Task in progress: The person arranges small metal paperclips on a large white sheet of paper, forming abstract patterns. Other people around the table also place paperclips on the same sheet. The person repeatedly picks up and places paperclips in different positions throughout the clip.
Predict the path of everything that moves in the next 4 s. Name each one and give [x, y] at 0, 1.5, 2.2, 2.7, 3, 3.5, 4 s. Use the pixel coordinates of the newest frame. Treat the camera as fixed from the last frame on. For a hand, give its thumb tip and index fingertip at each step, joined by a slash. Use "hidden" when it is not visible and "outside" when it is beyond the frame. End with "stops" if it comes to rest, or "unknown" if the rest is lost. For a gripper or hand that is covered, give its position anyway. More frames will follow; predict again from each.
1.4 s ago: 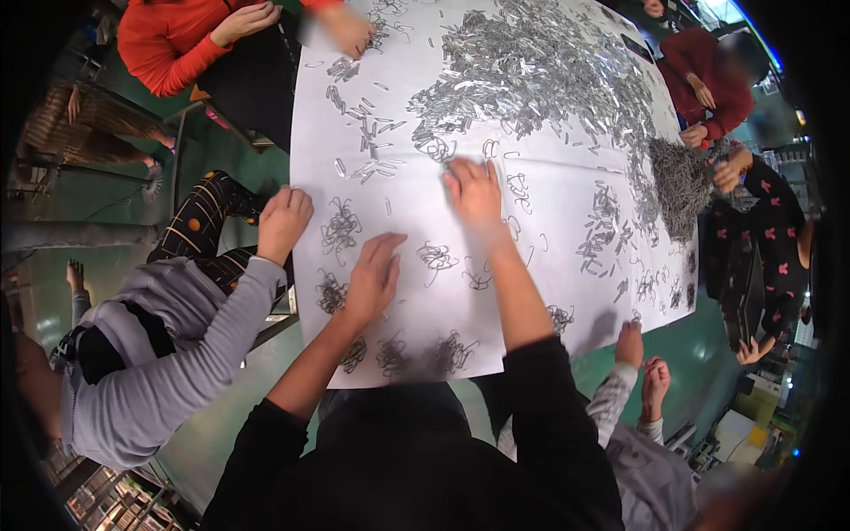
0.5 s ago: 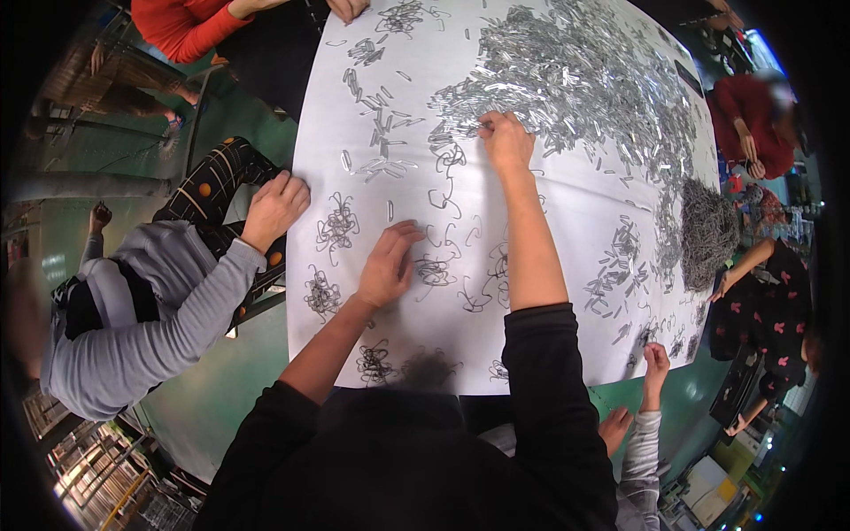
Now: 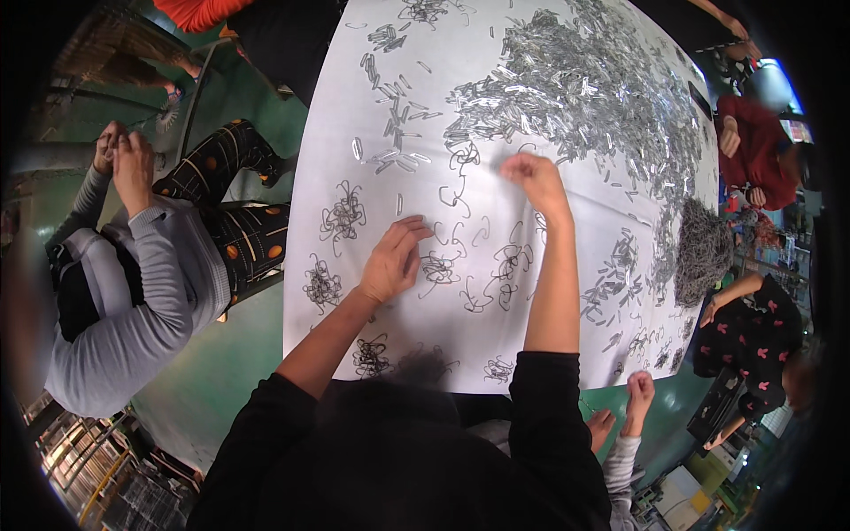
small tangle of wire hooks: hidden [520, 164] [513, 179] [510, 184] stops
left hand: [411, 251]/[429, 233] [415, 249]/[432, 233] [414, 243]/[432, 230] [417, 245]/[427, 226] [416, 238]/[427, 223] [411, 232]/[424, 212] [434, 247]/[450, 229]
right hand: [504, 164]/[505, 160] [529, 171]/[518, 150] [524, 172]/[526, 168] [515, 182]/[510, 173] [508, 218]/[508, 215] [476, 197]/[482, 185] [508, 211]/[509, 208]

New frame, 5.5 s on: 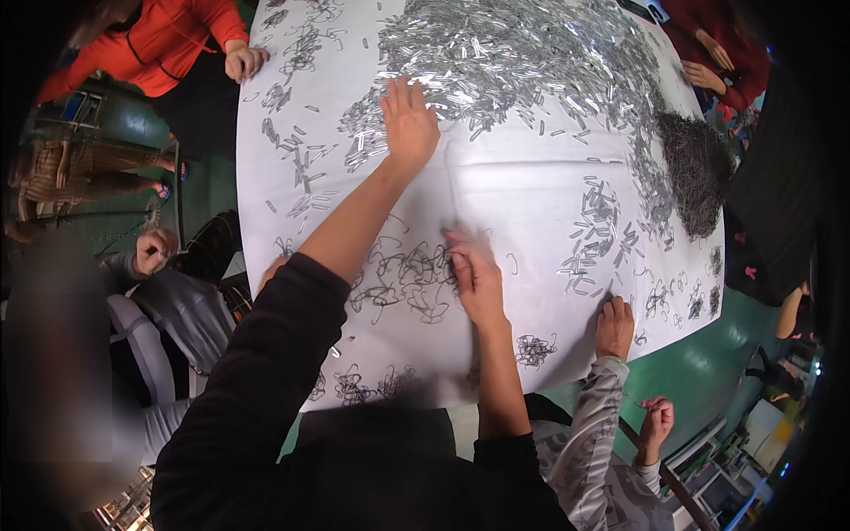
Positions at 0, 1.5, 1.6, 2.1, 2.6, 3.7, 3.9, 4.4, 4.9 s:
chain of linked metal clips: hidden hidden hidden [536, 327] [505, 352] [510, 351] [501, 344] [460, 319] [426, 287]
handful of oval metal clips: [406, 96] [520, 202] [517, 209] [533, 205] [524, 213] stops
left hand: [432, 112]/[426, 89] [525, 274]/[547, 242] [511, 269]/[531, 235] [543, 255]/[548, 245] [497, 312]/[498, 304] [482, 226]/[486, 217] [473, 225]/[482, 218] [461, 313]/[458, 301] [422, 286]/[422, 279]
right hand: [455, 253]/[452, 253] [507, 316]/[503, 311] [518, 321]/[515, 316] [533, 332]/[535, 327] [515, 354]/[513, 349] [521, 352]/[524, 351] [510, 344]/[512, 343] [458, 328]/[464, 326] [498, 269]/[501, 268]

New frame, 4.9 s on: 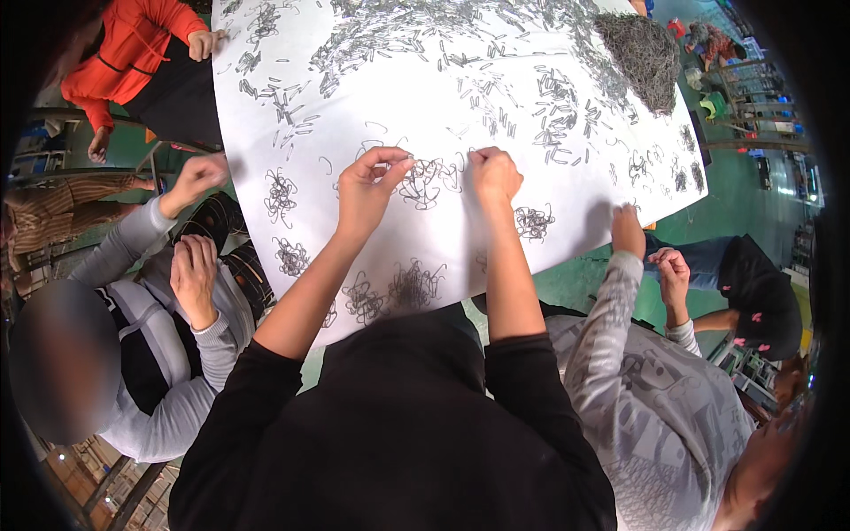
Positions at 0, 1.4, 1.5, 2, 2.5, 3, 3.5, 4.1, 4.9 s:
chain of linked metal clips: [413, 165] [502, 174] [498, 174] [480, 156] [428, 118] [451, 137] [484, 137] [507, 144] [465, 146]
bent wire hook: hidden hidden hidden hidden [458, 161] [461, 135] [491, 133] [523, 135] hidden
left hand: [409, 164]/[408, 159] [467, 133]/[464, 126] [472, 132]/[469, 126] [479, 147]/[479, 144] [426, 121]/[426, 117] [444, 143]/[446, 133] [474, 143]/[477, 134] [465, 129]/[465, 125] [468, 126]/[471, 119]
right hand: [478, 159]/[481, 160] [511, 174]/[526, 186] [505, 175]/[520, 186] [483, 164]/[495, 171] [461, 157]/[467, 156] [470, 131]/[483, 128] [499, 131]/[512, 135] [524, 144]/[538, 152] [468, 147]/[481, 154]

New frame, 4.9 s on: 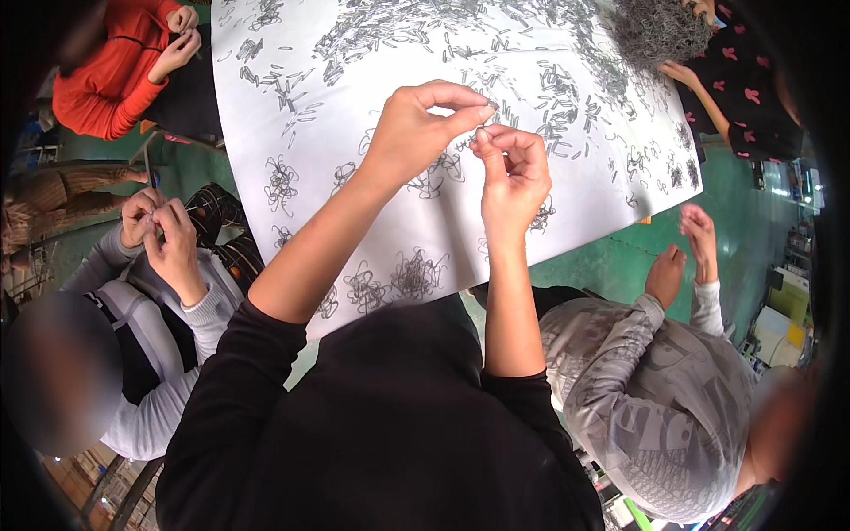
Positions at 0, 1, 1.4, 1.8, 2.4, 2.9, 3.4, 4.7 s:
chain of linked metal clips: [478, 133] [315, 81] [373, 73] [440, 84] [496, 98] [533, 105] [482, 92] [306, 57]
bent wire hook: hidden [385, 121] [420, 107] [453, 68] [534, 74] [570, 88] [499, 83] hidden
left hand: [483, 113]/[485, 106] [306, 46]/[307, 32] [374, 61]/[375, 52] [431, 89]/[435, 70] [474, 92]/[480, 68] [457, 112]/[457, 107] [491, 56]/[487, 50] [277, 6]/outside
right hand: [481, 134]/[493, 142] [398, 134]/[397, 129] [421, 114]/[427, 104] [458, 75]/[479, 67] [532, 80]/[551, 83] [570, 95]/[589, 100] [501, 87]/[523, 87] [420, 152]/[419, 145]

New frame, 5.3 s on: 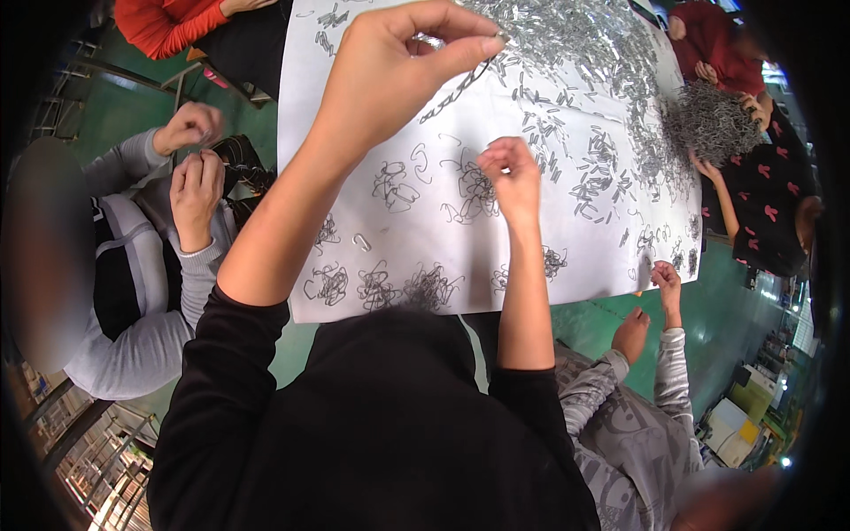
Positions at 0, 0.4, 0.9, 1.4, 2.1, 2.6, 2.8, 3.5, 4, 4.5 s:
chain of linked metal clips: [458, 90] [501, 134] [596, 183] [641, 322] [530, 413] [489, 391] [471, 382] [464, 373] [444, 361] [451, 368]
bent wire hook: [481, 154] [554, 100] [666, 192] [690, 358] [552, 446] [507, 417] [488, 396] hidden hidden hidden
bent wire hook: hidden hidden hidden hidden hidden hidden hidden hidden [462, 184] [490, 216]
left hand: [491, 49]/[490, 39] [527, 97]/[532, 82] [526, 122]/[538, 101] [509, 195]/[514, 189] [508, 220]/[508, 211] [506, 225]/[510, 221] [506, 247]/[506, 240] [458, 377]/[467, 373] [438, 362]/[441, 359] [440, 374]/[446, 369]
right hand: [480, 159]/[490, 148] [558, 102]/[594, 93] [663, 201]/[698, 215] [680, 363]/[694, 377] [540, 441]/[566, 461] [497, 418]/[517, 434] [481, 401]/[500, 414] [454, 372]/[468, 379] [467, 186]/[468, 186] [485, 218]/[497, 215]

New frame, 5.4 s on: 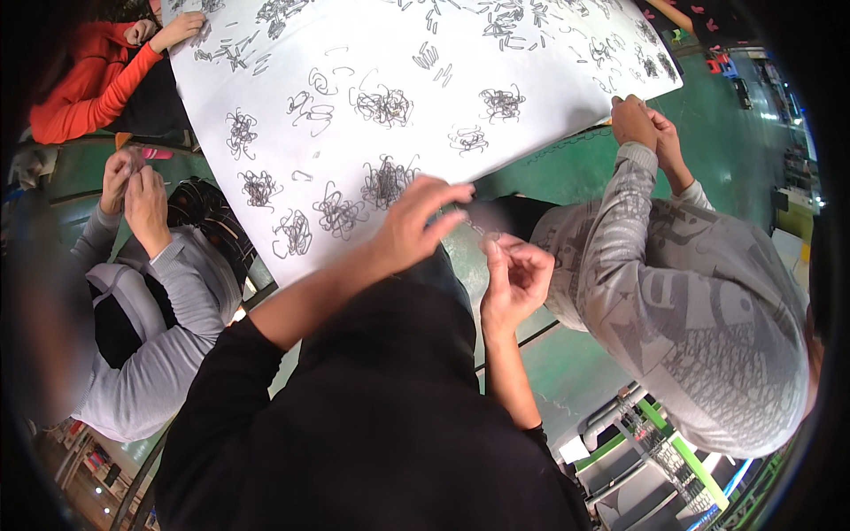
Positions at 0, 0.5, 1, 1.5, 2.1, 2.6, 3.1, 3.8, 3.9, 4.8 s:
chain of linked metal clips: [478, 231] [477, 210] [455, 213] [443, 234] hidden hidden hidden [445, 243] [449, 244] [462, 217]
bent wire hook: [493, 238] [494, 224] [455, 222] hidden hidden hidden hidden hidden hidden hidden
bent wire hook: hidden hidden hidden hidden hidden [325, 83] [323, 104] [455, 232] [458, 239] [482, 233]
left hand: [456, 209]/[465, 187] [455, 110]/[455, 102] [448, 211]/[448, 206] [425, 237]/[425, 227] [421, 256]/[420, 248] [424, 260]/[425, 250] [430, 256]/[427, 249] [434, 245]/[434, 237] [438, 244]/[439, 238] [441, 86]/[435, 79]
right hand: [489, 245]/[514, 251] [491, 233]/[512, 237] [454, 230]/[472, 229] [458, 192]/[474, 180] [384, 69]/[379, 59] [342, 92]/[335, 88] [329, 108]/[328, 105] [459, 242]/[477, 230] [460, 246]/[478, 238] [477, 240]/[494, 251]

